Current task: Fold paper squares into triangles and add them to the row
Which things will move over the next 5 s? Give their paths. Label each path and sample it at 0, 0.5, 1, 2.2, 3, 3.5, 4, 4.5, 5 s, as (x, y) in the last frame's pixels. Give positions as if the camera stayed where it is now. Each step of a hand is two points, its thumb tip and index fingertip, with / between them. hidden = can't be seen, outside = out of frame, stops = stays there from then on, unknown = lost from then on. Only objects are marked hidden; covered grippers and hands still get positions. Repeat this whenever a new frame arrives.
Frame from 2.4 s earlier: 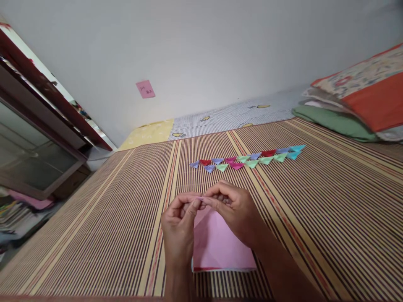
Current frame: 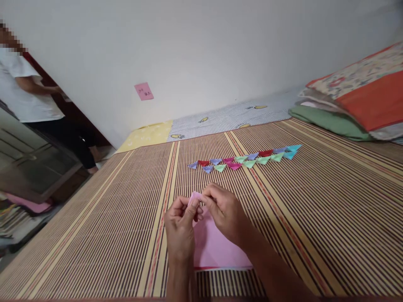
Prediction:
pink folded paper triangle: (196, 198) (200, 200) (207, 204) (206, 203) (203, 211) (202, 206) (199, 203) (196, 204) (195, 205)
left hand: (197, 198)/(197, 209) (197, 197)/(195, 194) (205, 200)/(207, 206) (206, 198)/(206, 201) (205, 206)/(205, 209) (202, 201)/(201, 206) stops
right hand: (202, 194)/(205, 208) (202, 198)/(205, 204) (209, 196)/(207, 201) (214, 197)/(211, 201) (213, 210)/(214, 214) (212, 206)/(213, 212) (211, 201)/(211, 211) (209, 201)/(209, 212) (204, 203)/(206, 212)

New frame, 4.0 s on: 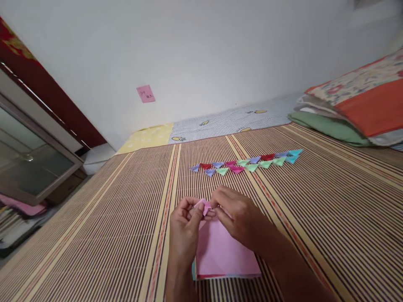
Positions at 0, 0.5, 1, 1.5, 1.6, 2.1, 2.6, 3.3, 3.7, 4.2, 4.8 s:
pink folded paper triangle: (205, 206) (202, 208) (201, 209) (201, 209) (201, 210) (198, 211) (200, 205) (218, 221) (222, 227) (212, 210) (214, 214)
left hand: (207, 201)/(205, 206) (208, 204)/(204, 206) (208, 204)/(205, 207) (206, 205)/(205, 210) (206, 206)/(206, 210) (205, 207)/(205, 214) (202, 203)/(199, 203) (213, 215)/(221, 211) (217, 221)/(225, 226) (209, 208)/(211, 209) (213, 211)/(216, 218)
right hand: (217, 205)/(217, 215) (215, 205)/(215, 216) (210, 207)/(213, 216) (214, 209)/(210, 216) (215, 212)/(210, 217) (210, 216)/(208, 220) (209, 203)/(210, 205) (218, 212)/(218, 216) (220, 214)/(217, 219) (219, 206)/(221, 213) (218, 206)/(219, 215)

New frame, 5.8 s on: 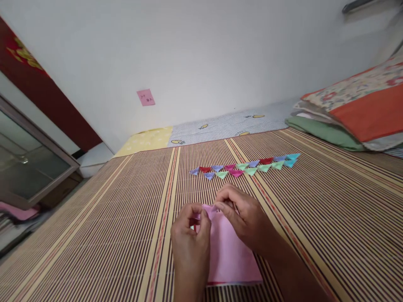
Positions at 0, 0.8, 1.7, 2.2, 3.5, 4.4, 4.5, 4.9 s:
pink folded paper triangle: (208, 211) (205, 208) (205, 208) (205, 208) (206, 217) (205, 221) stops
left hand: (206, 209)/(209, 216) (204, 211)/(208, 209) (202, 208)/(207, 209) (202, 208)/(207, 209) (205, 211)/(206, 215) (206, 216)/(208, 222) stops
right hand: (219, 202)/(220, 210) (212, 209)/(213, 210) (213, 210)/(205, 208) (213, 207)/(202, 203) (215, 213)/(213, 219) (213, 217)/(213, 225) (214, 217)/(214, 224) (215, 216)/(210, 220)

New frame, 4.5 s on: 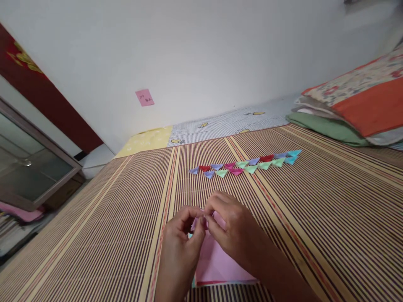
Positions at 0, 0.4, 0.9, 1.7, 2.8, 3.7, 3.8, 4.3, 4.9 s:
pink folded paper triangle: (203, 221) (200, 221) (205, 209) (202, 215) (208, 212) (208, 216) (208, 216) stops
left hand: (205, 217)/(207, 221) (205, 218)/(207, 222) (201, 211)/(204, 213) (206, 210)/(207, 210) (200, 200)/(216, 198) (215, 216)/(214, 212) (215, 216)/(213, 213) (207, 214)/(208, 194) (214, 218)/(215, 222)
right hand: (212, 216)/(212, 223) (213, 215)/(208, 219) (217, 213)/(207, 205) (213, 209)/(211, 217) (212, 210)/(212, 217) (212, 213)/(214, 220) (213, 214)/(213, 221) (212, 214)/(216, 222) (215, 213)/(218, 221)

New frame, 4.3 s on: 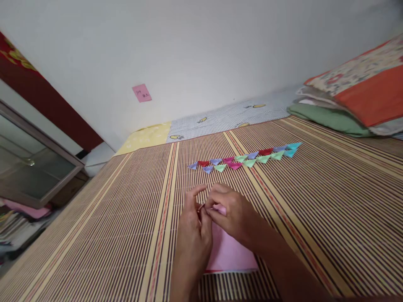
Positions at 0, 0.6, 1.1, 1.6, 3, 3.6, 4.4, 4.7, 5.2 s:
pink folded paper triangle: (209, 209) (209, 210) (210, 207) (208, 204) (203, 201) (199, 206) (208, 202) stops
left hand: (204, 208)/(205, 189) (211, 212)/(212, 215) (213, 207)/(214, 215) (206, 203)/(210, 209) (204, 201)/(204, 201) (200, 202)/(203, 207) (204, 206)/(212, 208) (204, 206)/(212, 208) (207, 204)/(213, 207)
right hand: (209, 208)/(212, 216) (212, 207)/(214, 214) (215, 204)/(213, 209) (218, 198)/(214, 200) (209, 202)/(202, 189) (207, 198)/(204, 206) (215, 199)/(214, 203) stops

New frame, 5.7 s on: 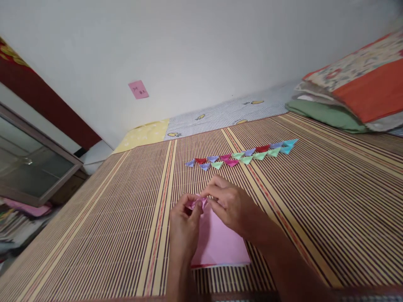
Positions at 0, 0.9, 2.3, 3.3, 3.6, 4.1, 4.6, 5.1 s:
pink folded paper triangle: (200, 203) (201, 200) (189, 171) stops
left hand: (202, 199)/(204, 204) (188, 196)/(185, 186) (173, 194)/(177, 192) (174, 193)/(179, 193) (175, 192)/(180, 192) (178, 192)/(183, 192) stops
right hand: (213, 198)/(202, 200) (214, 199)/(213, 209) (196, 164)/(196, 160) (186, 163)/(187, 158) unknown

